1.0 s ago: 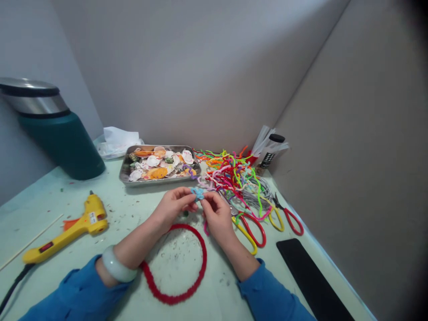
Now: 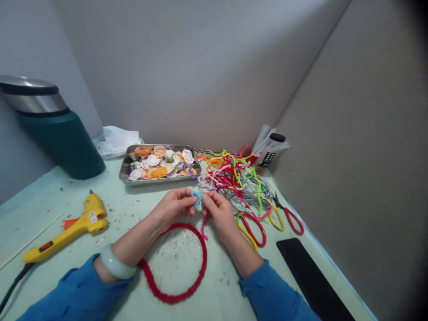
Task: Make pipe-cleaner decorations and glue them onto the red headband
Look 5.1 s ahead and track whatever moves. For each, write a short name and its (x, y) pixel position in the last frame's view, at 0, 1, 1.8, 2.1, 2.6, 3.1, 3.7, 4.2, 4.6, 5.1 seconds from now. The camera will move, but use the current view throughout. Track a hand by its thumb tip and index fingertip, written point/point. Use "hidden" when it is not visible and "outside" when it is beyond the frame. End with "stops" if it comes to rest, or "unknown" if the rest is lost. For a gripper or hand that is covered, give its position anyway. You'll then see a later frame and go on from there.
light blue pipe cleaner: (197, 196) (202, 201) (198, 193) (199, 196) (201, 204) (199, 193) (201, 201) (203, 204) (205, 200) (206, 206)
left hand: (201, 199)/(197, 200) (206, 202)/(200, 205) (199, 196)/(196, 196) (200, 197)/(198, 197) (202, 207)/(201, 205) (200, 194)/(196, 198) (204, 204)/(199, 205) (205, 206)/(201, 206) (205, 205)/(202, 203) (206, 210)/(202, 210)
right hand: (203, 196)/(201, 200) (209, 195)/(208, 194) (204, 199)/(204, 202) (206, 198)/(204, 200) (206, 199)/(204, 201) (201, 204)/(202, 207) (210, 198)/(207, 201) (211, 196)/(209, 200) (213, 194)/(211, 196) (211, 197)/(209, 200)

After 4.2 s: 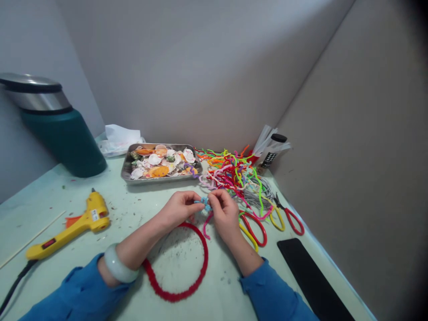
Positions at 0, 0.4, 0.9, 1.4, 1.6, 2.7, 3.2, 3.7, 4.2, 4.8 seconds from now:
light blue pipe cleaner: (205, 203) (206, 200) (207, 206) (210, 211) (212, 208) (212, 210) (202, 189) (201, 187) (192, 197) (181, 192)
left hand: (207, 206)/(202, 206) (207, 205)/(204, 202) (208, 209)/(204, 209) (210, 213)/(205, 214) (208, 210)/(207, 212) (212, 210)/(208, 210) (197, 190)/(195, 189) (189, 182)/(185, 184) (194, 190)/(190, 188) (188, 188)/(185, 189)
right hand: (212, 196)/(210, 199) (215, 194)/(213, 196) (212, 196)/(210, 199) (210, 196)/(210, 200) (212, 193)/(213, 198) (212, 193)/(214, 198) (211, 193)/(216, 203) (222, 188)/(225, 199) (199, 206)/(206, 188) (187, 217)/(187, 210)

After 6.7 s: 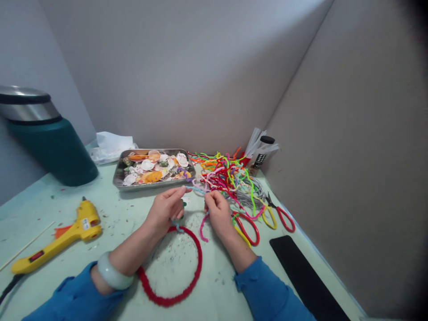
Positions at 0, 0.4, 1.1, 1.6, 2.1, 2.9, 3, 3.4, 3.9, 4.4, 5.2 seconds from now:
light blue pipe cleaner: (194, 190) (215, 190) (193, 199) (194, 203) (195, 195) (190, 202) (189, 201) (190, 200) (190, 202) (241, 230) (236, 229)
left hand: (187, 188)/(192, 191) (192, 196)/(191, 200) (191, 200)/(191, 204) (191, 205)/(188, 212) (183, 196)/(183, 202) (187, 196)/(179, 202) (185, 196)/(177, 203) (189, 195)/(185, 201) (190, 196)/(187, 202) (188, 203)/(194, 203) (194, 205)/(192, 208)
right hand: (206, 195)/(206, 205) (234, 185)/(237, 193) (196, 203)/(194, 194) (203, 206)/(199, 207) (204, 202)/(203, 192) (196, 205)/(191, 208) (196, 204)/(192, 208) stops

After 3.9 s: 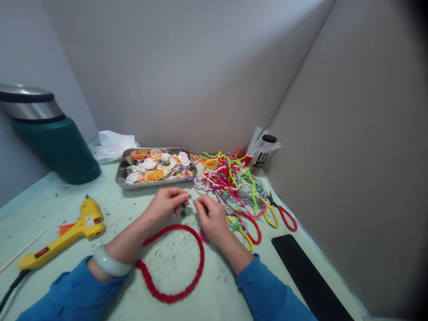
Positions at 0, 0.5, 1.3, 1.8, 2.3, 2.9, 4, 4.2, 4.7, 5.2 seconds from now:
light blue pipe cleaner: (192, 201) (243, 229) (238, 228) (195, 202) (193, 203) (196, 197) (195, 196) (195, 197) (196, 194) (194, 191)
left hand: (192, 194)/(189, 200) (190, 201)/(196, 201) (196, 204)/(194, 206) (195, 197)/(191, 199) stops

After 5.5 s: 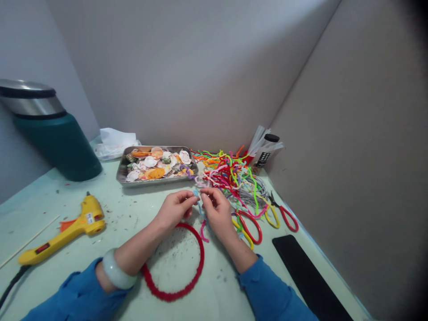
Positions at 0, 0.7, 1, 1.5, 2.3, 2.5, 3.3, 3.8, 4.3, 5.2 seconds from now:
light blue pipe cleaner: (199, 200) (202, 214) (201, 216) (203, 225) (192, 196) (190, 191) (217, 207) (217, 209) (219, 211) (226, 192)
left hand: (201, 198)/(197, 204) (202, 206)/(198, 213) (201, 207)/(198, 214) (203, 205)/(199, 212) (194, 191)/(191, 193) (189, 186)/(188, 187) (194, 192)/(195, 194) (195, 191)/(197, 191) (197, 194)/(195, 198) (203, 205)/(198, 211)
right hand: (205, 196)/(201, 192) (202, 202)/(202, 203) (203, 203)/(202, 204) (203, 196)/(201, 202) (190, 215)/(192, 219) (180, 220)/(179, 215) (204, 196)/(200, 191) (204, 197)/(198, 192) (202, 198)/(201, 201) (203, 200)/(202, 202)

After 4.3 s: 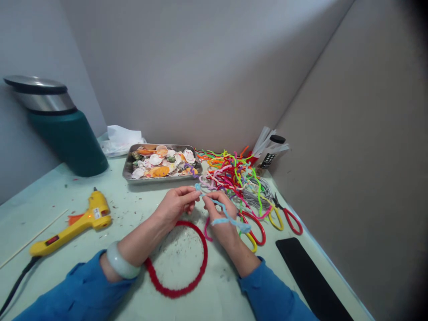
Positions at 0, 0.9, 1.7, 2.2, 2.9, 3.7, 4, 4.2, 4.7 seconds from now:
light blue pipe cleaner: (223, 210) (230, 192) (228, 187) (217, 181) (203, 197) (201, 193) (200, 194) (200, 194) (198, 202)
left hand: (202, 193)/(200, 196) (208, 203)/(203, 209) (206, 203)/(202, 209) (202, 200)/(197, 205) (205, 202)/(199, 208) (203, 197)/(197, 204) (202, 196)/(197, 204) (203, 197)/(198, 204) (201, 192)/(197, 201)
right hand: (207, 197)/(205, 200) (208, 199)/(206, 201) (208, 197)/(206, 198) (208, 199)/(202, 193) (210, 198)/(207, 198) (209, 197)/(205, 197) (208, 198)/(202, 198) (207, 198)/(201, 198) (205, 200)/(197, 190)

